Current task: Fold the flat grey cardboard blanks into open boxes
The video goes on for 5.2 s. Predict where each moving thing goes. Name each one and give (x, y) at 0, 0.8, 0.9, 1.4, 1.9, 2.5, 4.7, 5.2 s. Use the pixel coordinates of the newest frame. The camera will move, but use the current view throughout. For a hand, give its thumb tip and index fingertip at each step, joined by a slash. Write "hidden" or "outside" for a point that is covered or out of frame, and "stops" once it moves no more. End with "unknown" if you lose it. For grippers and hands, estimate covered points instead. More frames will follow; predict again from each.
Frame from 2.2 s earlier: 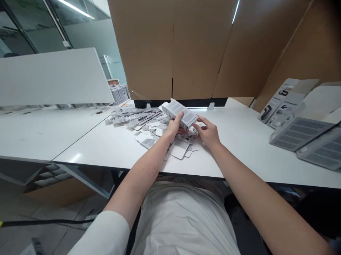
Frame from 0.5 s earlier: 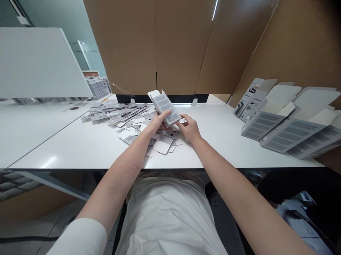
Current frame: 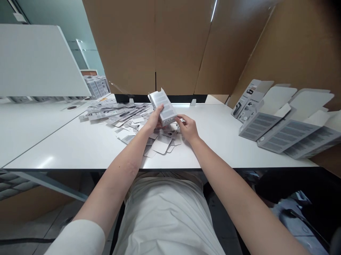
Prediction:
grey printed cardboard box: (164, 108) (166, 108) (167, 108) (167, 108) (167, 111) (170, 104) hidden (315, 137)
left hand: (166, 103)/(168, 111) (169, 106)/(167, 110) (170, 106)/(168, 110) (171, 108)/(166, 110) (170, 107)/(167, 111) (175, 113)/(169, 107) (178, 135)/(172, 126) (178, 134)/(172, 128)
right hand: (174, 117)/(173, 117) (169, 123)/(173, 119) (169, 123)/(172, 119) (170, 123)/(173, 120) (168, 124)/(174, 120) (167, 127)/(174, 113) unknown

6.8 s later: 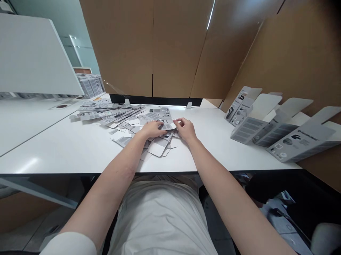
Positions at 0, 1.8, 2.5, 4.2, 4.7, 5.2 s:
grey cardboard box blank with green sticker: (163, 125) (160, 119) (160, 108) (153, 111) stops
right hand: (172, 120)/(174, 123) (164, 125)/(166, 118) (164, 124)/(165, 122) (158, 131)/(161, 118) stops

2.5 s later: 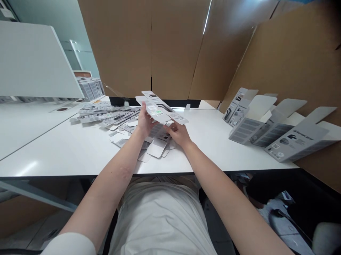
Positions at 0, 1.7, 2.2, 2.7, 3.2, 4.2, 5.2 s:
grey cardboard box blank with green sticker: (159, 110) (152, 113) (153, 113) (153, 112) (153, 114) (149, 112) (157, 110)
left hand: (143, 101)/(156, 104) (149, 102)/(154, 105) (152, 104)/(155, 108) (153, 104)/(156, 108) (156, 107)/(160, 111) (152, 104)/(150, 108) (159, 108)/(156, 109)
right hand: (162, 126)/(164, 124) (157, 132)/(160, 120) (157, 132)/(160, 121) (158, 131)/(161, 120) (155, 134)/(159, 126) (158, 129)/(160, 129) (169, 119)/(171, 124)

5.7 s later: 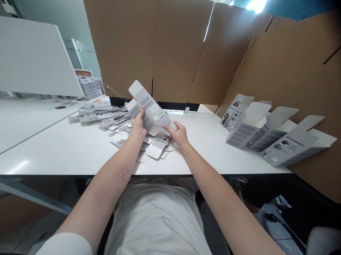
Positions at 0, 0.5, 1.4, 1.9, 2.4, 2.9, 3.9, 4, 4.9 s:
grey cardboard box blank with green sticker: (151, 113) (150, 116) (153, 115) (155, 115) (157, 115) (164, 116) (160, 117) (161, 117) (149, 108)
right hand: (163, 126)/(167, 127) (165, 125)/(164, 125) (164, 126)/(165, 132) (163, 128)/(165, 133) (165, 127)/(168, 133) (171, 125)/(175, 132) (166, 132)/(168, 134) (167, 130)/(169, 133) (162, 113)/(166, 123)

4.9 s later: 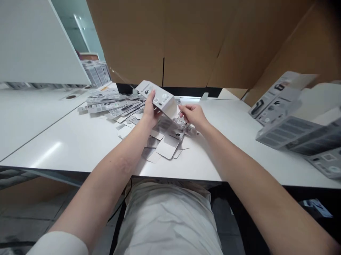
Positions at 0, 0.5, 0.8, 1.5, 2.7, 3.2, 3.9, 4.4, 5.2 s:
grey cardboard box blank with green sticker: (160, 100) (154, 107) (158, 112) (157, 114) (151, 110) (156, 108) (137, 103) (137, 103) (142, 104)
left hand: (156, 92)/(158, 98) (150, 98)/(154, 103) (157, 106)/(160, 111) (154, 103)/(161, 110) (144, 99)/(153, 105) (150, 102)/(155, 107) (137, 101)/(139, 103) (140, 101)/(144, 104) (143, 102)/(149, 107)
right hand: (175, 106)/(180, 117) (174, 113)/(176, 122) (176, 121)/(171, 123) (172, 126)/(173, 132) (155, 120)/(158, 124) (167, 116)/(165, 122) (163, 112)/(167, 124) (164, 116)/(168, 124) (160, 115)/(166, 126)

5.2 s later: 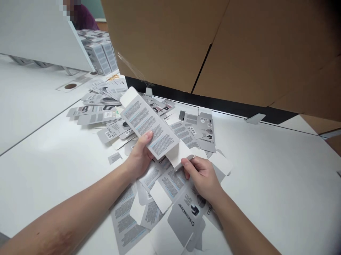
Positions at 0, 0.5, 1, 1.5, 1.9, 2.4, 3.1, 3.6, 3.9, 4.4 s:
grey cardboard box blank with green sticker: (150, 127) (150, 125) (158, 130) (163, 135) stops
left hand: (152, 130)/(163, 131) (149, 123)/(156, 123) (160, 130)/(165, 129) (169, 141)/(171, 135) (168, 140)/(169, 134) (168, 141)/(166, 130) (173, 143)/(170, 136) (165, 140)/(165, 128) (167, 142)/(166, 129) (170, 144)/(168, 132)
right hand: (178, 158)/(184, 175) (178, 157)/(180, 154) (175, 164)/(192, 139) (176, 162)/(193, 140) (173, 163)/(192, 142) (172, 164)/(191, 141) (171, 166)/(192, 143) (179, 161)/(185, 144) stops

